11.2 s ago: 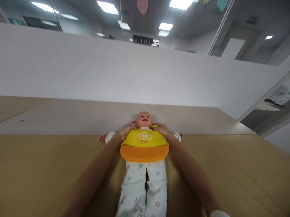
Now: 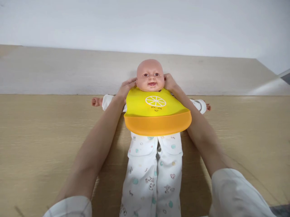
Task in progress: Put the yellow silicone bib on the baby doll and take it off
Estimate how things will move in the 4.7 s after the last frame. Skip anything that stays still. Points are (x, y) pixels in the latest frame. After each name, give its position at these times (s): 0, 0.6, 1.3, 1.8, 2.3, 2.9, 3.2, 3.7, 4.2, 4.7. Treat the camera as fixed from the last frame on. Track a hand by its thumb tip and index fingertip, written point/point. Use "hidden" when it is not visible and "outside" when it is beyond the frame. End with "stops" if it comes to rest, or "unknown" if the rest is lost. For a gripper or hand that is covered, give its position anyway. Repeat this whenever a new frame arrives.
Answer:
yellow silicone bib with orange pocket: (157, 111) (156, 109) (157, 102) (156, 105) stops
baby doll in white pajamas: (156, 137) (155, 136) (156, 129) (156, 133) (156, 133) (156, 133) (156, 133) (155, 127) (155, 140) (156, 132)
left hand: (138, 84)/(141, 79) (137, 81)/(140, 76) (137, 85)/(139, 78) (148, 132)/(143, 115) (140, 125)/(134, 115) (117, 97)/(118, 109) (121, 103)/(116, 110) (111, 106)/(112, 100) (127, 111)/(120, 101) (127, 110)/(123, 102)
right hand: (157, 82)/(158, 84) (158, 80)/(156, 80) (165, 81)/(164, 83) (178, 130)/(174, 112) (174, 130)/(173, 115) (190, 119)/(183, 114) (195, 107)/(195, 105) (193, 106)/(193, 101) outside/(176, 214) outside

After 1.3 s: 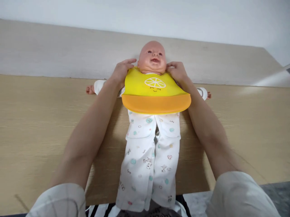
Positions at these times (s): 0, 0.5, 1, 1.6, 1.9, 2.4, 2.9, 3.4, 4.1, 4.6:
left hand: (134, 69)/(137, 62) (145, 116)/(141, 100) (138, 110)/(131, 100) (112, 75)/(114, 92) (117, 88)/(113, 95) (107, 91)/(108, 85) (125, 96)/(116, 84) (124, 95)/(120, 85) (124, 96)/(123, 87) (124, 97)/(126, 89)
right hand: (165, 67)/(164, 69) (176, 115)/(173, 97) (173, 115)/(173, 101) (189, 103)/(183, 100) (196, 94)/(195, 92) (193, 94)/(193, 89) (171, 192)/(171, 188) (188, 203)/(186, 211) (165, 198)/(162, 189) (171, 198)/(172, 193)

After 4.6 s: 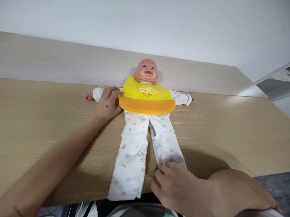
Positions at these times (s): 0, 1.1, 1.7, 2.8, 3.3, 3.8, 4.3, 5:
left hand: (122, 101)/(124, 95) (122, 101)/(122, 97) (121, 101)/(121, 97) (136, 108)/(132, 100) (136, 105)/(130, 101) (136, 105)/(128, 101) (136, 105)/(129, 100) (125, 75)/(124, 75)
right hand: (161, 188)/(162, 187) (148, 147)/(141, 137) (146, 150)/(140, 140) (163, 112)/(167, 100) (163, 109)/(166, 99) (164, 106)/(167, 99) (164, 108)/(166, 100) (163, 79)/(162, 82)

